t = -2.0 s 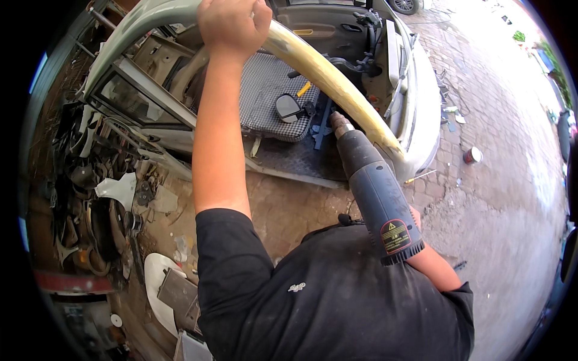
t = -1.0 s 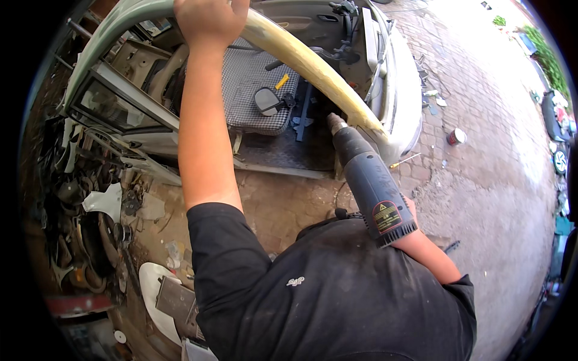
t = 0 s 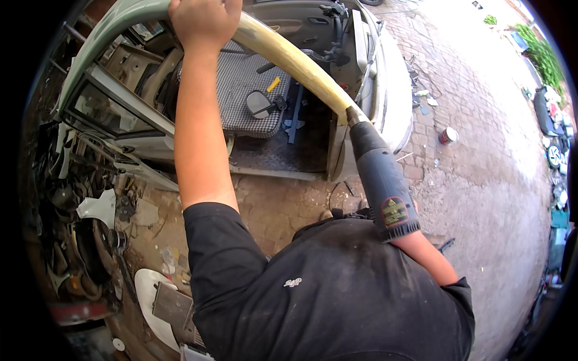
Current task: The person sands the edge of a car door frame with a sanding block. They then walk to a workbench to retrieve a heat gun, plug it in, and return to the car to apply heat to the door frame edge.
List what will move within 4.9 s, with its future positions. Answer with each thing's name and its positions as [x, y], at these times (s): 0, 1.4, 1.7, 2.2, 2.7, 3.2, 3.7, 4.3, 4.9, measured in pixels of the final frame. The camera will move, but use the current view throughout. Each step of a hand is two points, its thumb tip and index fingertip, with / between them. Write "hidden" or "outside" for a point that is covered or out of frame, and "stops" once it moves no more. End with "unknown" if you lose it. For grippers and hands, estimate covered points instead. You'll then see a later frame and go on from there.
blue and black heat gun: [380, 174] [372, 183] [369, 179] [386, 165] [395, 165] [417, 145] [429, 149] [427, 160] [411, 133]
left hand: outside/[222, 4] outside/[224, 3] outside/[221, 3] outside/[216, 8] [277, 44]/[267, 37] [348, 126]/[342, 107] [305, 84]/[293, 62] [332, 116]/[334, 97] outside/[206, 8]
right hand: [376, 210]/[378, 193] [388, 194]/[375, 189] [378, 203]/[374, 192] [396, 187]/[389, 180] [408, 186]/[399, 174] [422, 173]/[420, 164] [432, 178]/[432, 161] [428, 185]/[432, 174] [421, 169]/[429, 140]

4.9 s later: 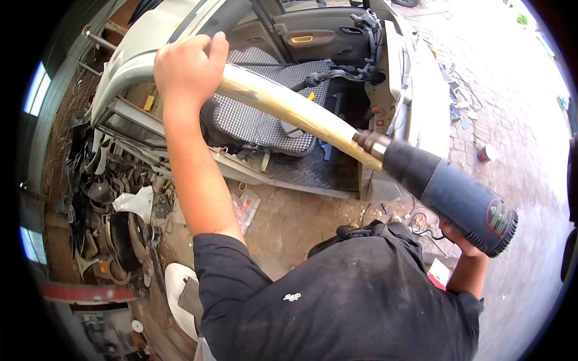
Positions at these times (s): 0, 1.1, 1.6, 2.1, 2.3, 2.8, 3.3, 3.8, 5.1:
blue and black heat gun: [438, 187] [418, 183] [423, 181] [414, 189] [418, 185] [425, 186] [415, 173] [404, 192] [420, 186]
right hand: [441, 227]/[455, 198] [434, 218]/[422, 203] [432, 217]/[427, 196] [430, 222]/[424, 203] [433, 226]/[427, 209] [430, 222]/[426, 206] [429, 219]/[423, 201] [424, 230]/[417, 202] [424, 224]/[417, 212]

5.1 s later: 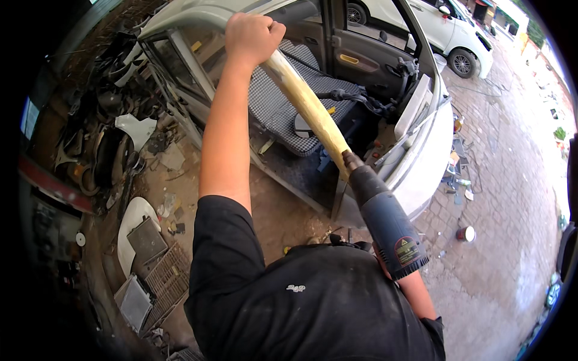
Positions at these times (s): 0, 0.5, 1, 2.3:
blue and black heat gun: [383, 214] [373, 213] [368, 221] [382, 225]

